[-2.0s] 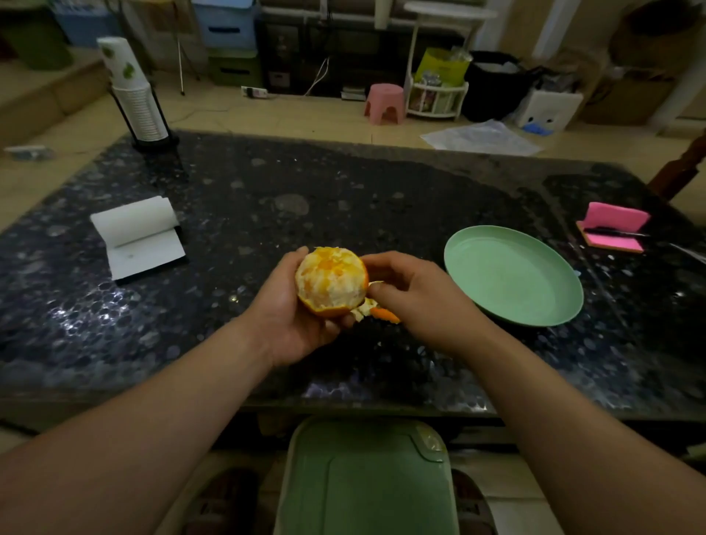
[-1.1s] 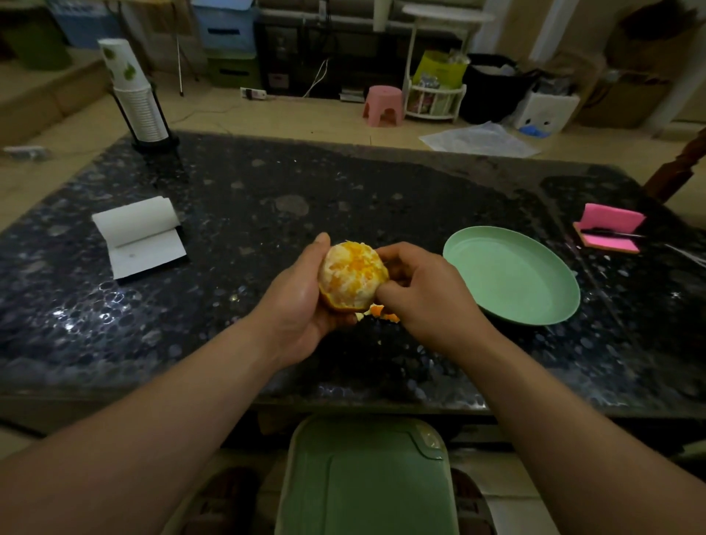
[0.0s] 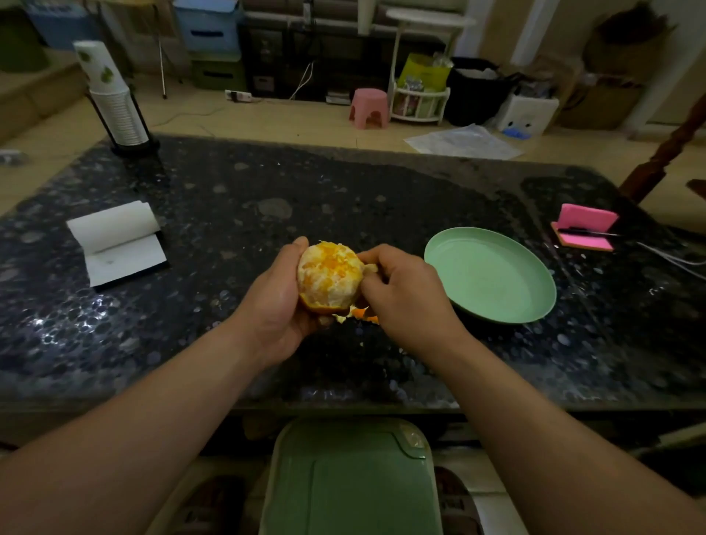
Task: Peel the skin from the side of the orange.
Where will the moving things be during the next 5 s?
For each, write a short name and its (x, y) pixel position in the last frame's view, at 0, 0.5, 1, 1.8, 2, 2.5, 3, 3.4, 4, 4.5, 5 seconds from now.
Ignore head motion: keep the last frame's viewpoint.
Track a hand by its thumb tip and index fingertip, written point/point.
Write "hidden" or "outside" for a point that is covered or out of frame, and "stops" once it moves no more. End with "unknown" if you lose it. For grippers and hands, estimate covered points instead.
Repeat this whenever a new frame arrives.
partly peeled orange: (330, 277) (330, 268) (310, 259) (319, 266) (321, 269) (332, 272) (332, 268) (336, 268) (330, 289) (316, 277) (328, 268)
left hand: (305, 240)/(337, 265) (305, 231)/(347, 256) (280, 230)/(342, 256) (298, 237)/(338, 252) (304, 236)/(344, 254) (310, 235)/(347, 253) (306, 228)/(344, 246) (307, 227)/(345, 241) (329, 240)/(354, 269) (311, 235)/(344, 254) (300, 226)/(352, 256)
right hand: (367, 274)/(353, 267) (371, 264)/(355, 262) (371, 268)/(354, 271) (357, 252)/(353, 237) (354, 270)/(350, 250) (355, 281)/(360, 264) (365, 263)/(363, 259) (363, 269)/(361, 276) (365, 277)/(367, 287) (381, 265)/(372, 279) (365, 262)/(353, 270)

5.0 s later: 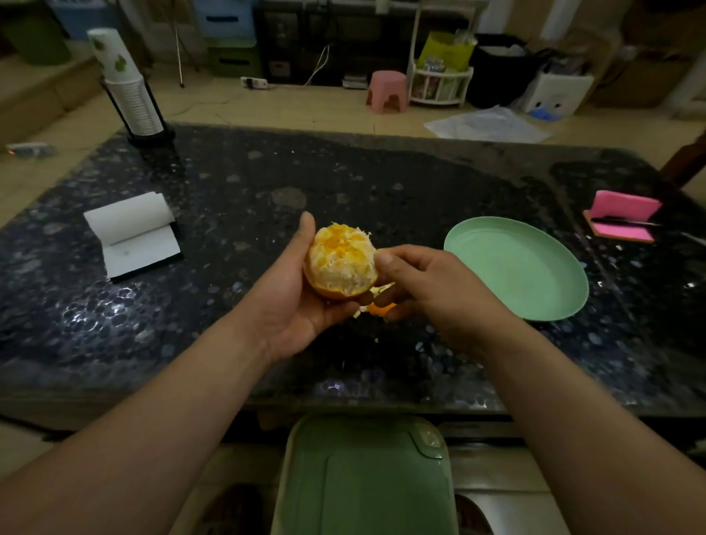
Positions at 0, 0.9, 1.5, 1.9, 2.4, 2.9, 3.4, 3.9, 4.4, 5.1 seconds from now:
partly peeled orange: (341, 261) (347, 275) (337, 251) (352, 261) (350, 243) (358, 249) (362, 253) (344, 247) (360, 251) (348, 253)
left hand: (311, 217)/(366, 249) (316, 225)/(359, 249) (302, 214)/(373, 242) (348, 220)/(359, 242) (378, 251)/(347, 230) (386, 271)/(348, 231) (390, 275)/(352, 233) (351, 233)/(352, 238) (383, 268)/(348, 230) (367, 253)/(337, 236)
right hand: (380, 256)/(368, 264) (374, 286)/(358, 267) (383, 252)/(360, 270) (385, 257)/(371, 261) (384, 254)/(370, 253) (382, 275)/(371, 269) (380, 275)/(361, 273) (384, 257)/(360, 271) (381, 271)/(376, 268) (392, 263)/(369, 273)

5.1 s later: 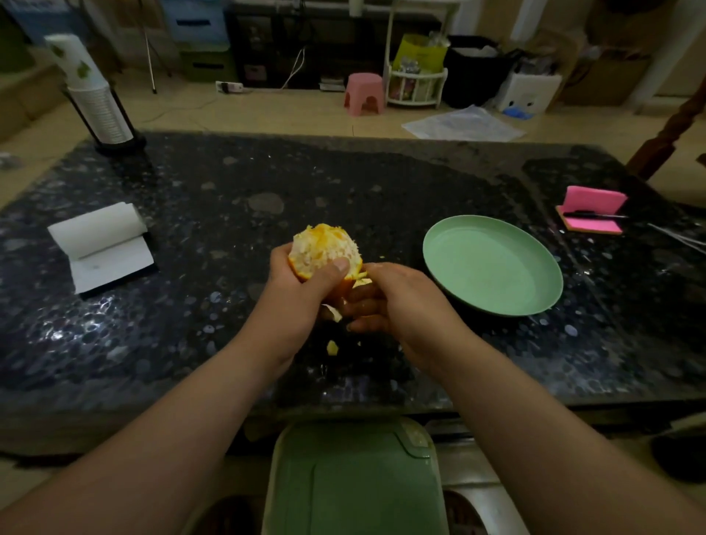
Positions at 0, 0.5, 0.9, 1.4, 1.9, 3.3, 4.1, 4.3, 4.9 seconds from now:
partly peeled orange: (325, 258) (319, 260) (331, 263) (323, 265) (319, 266) (286, 277) (281, 256) (285, 251) (306, 267)
left hand: (343, 258)/(313, 242) (336, 264)/(314, 246) (350, 277)/(320, 243) (344, 277)/(307, 240) (336, 279)/(308, 245) (284, 263)/(302, 274) (296, 266)/(286, 244) (301, 268)/(281, 237) (320, 288)/(300, 249)
right hand: (369, 267)/(348, 277) (354, 264)/(344, 257) (351, 283)/(345, 269) (344, 283)/(332, 271) (348, 288)/(329, 305) (333, 298)/(312, 298) (312, 272)/(300, 277) (312, 277)/(296, 271) (327, 289)/(305, 289)

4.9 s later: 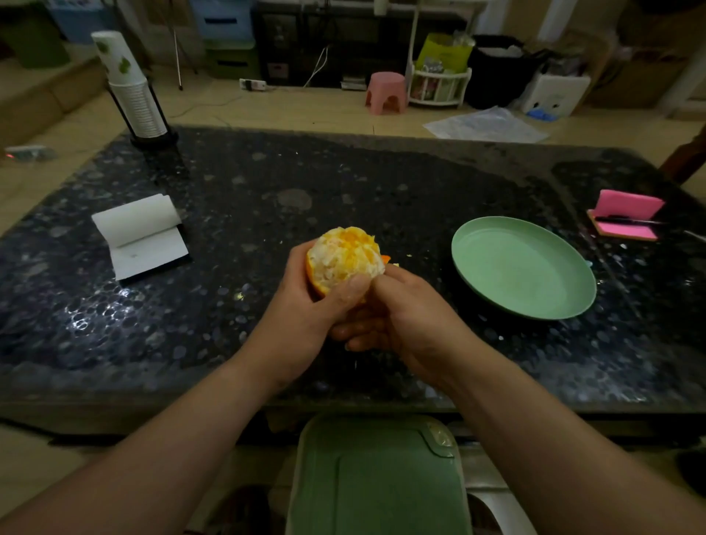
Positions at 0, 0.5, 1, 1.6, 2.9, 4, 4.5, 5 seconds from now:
partly peeled orange: (344, 261) (327, 262) (342, 270) (339, 271) (337, 299) (329, 310) stops
left hand: (360, 282)/(338, 243) (336, 255)/(330, 248) (360, 292)/(338, 258) (352, 289)/(329, 257) (339, 241)/(346, 270) (340, 273)/(344, 279) stops
right hand: (364, 284)/(341, 284) (364, 267)/(352, 269) (365, 290)/(360, 293) (363, 290)/(344, 299) (366, 294)/(360, 297) (354, 301)/(339, 274) (358, 302)/(344, 283) (357, 301)/(342, 285)

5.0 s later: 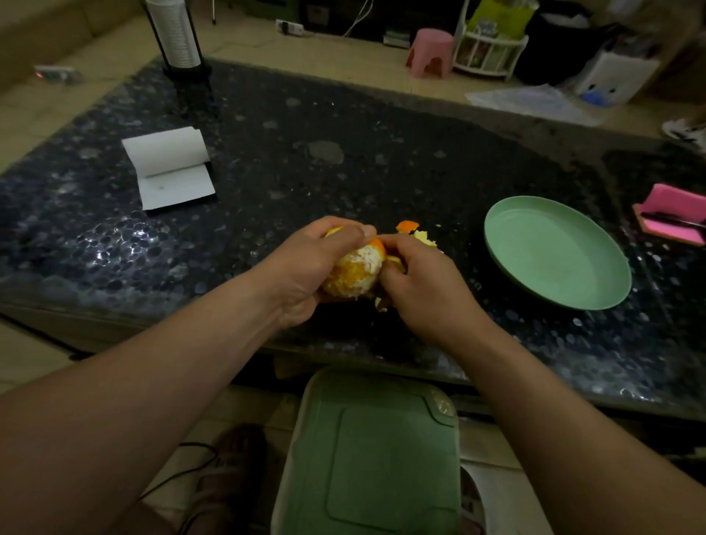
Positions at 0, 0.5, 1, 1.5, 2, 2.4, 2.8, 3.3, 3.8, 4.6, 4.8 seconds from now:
partly peeled orange: (353, 264) (357, 266) (345, 260) (362, 258) (369, 236) (372, 249) (369, 246) (371, 256) (362, 249) (377, 242) (376, 242)
left hand: (371, 232)/(373, 233) (372, 235)/(377, 235) (358, 218)/(366, 241) (381, 223)/(384, 245) (402, 257)/(370, 214) (403, 260)/(379, 227) (403, 251)/(378, 224) (399, 274)/(378, 235) (392, 253)/(362, 228) (406, 270)/(374, 218) (403, 272)/(373, 220)
right hand: (383, 260)/(369, 242) (382, 264)/(369, 248) (402, 257)/(383, 244) (397, 251)/(387, 233) (405, 245)/(399, 222) (396, 256)/(396, 234) (404, 246)/(395, 230) (391, 263)/(383, 249) (409, 243)/(389, 246) (406, 263)/(391, 251) (406, 264)/(392, 252)

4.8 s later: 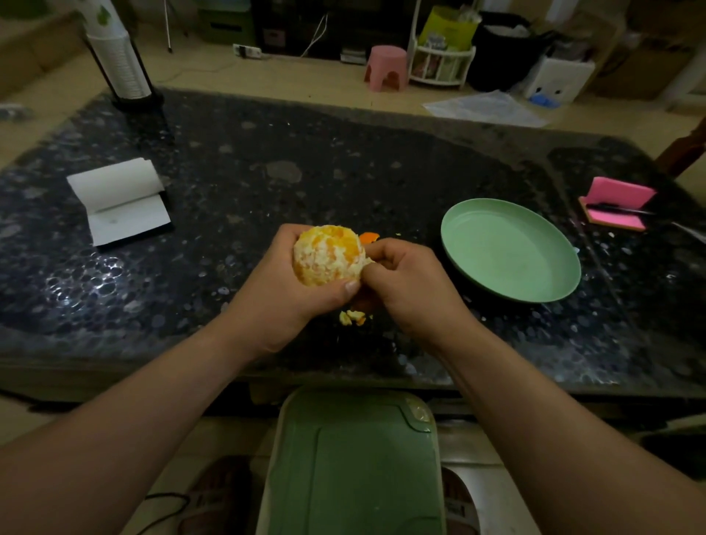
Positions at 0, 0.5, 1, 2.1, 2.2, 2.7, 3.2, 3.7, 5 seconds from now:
partly peeled orange: (330, 258) (329, 258) (329, 258) (318, 242) (318, 241) (325, 249) (320, 249) (324, 254) (323, 240)
left hand: (356, 286)/(325, 237) (350, 284)/(326, 237) (350, 283)/(327, 236) (340, 250)/(321, 224) (344, 250)/(321, 223) (350, 261)/(321, 231) (347, 250)/(315, 229) (351, 259)/(319, 235) (356, 253)/(333, 237)
right hand: (363, 276)/(348, 266) (357, 282)/(338, 286) (354, 282)/(339, 286) (345, 257)/(347, 263) (345, 257)/(348, 263) (347, 264)/(354, 273) (354, 276)/(339, 281) (353, 279)/(335, 290) (353, 273)/(345, 275)

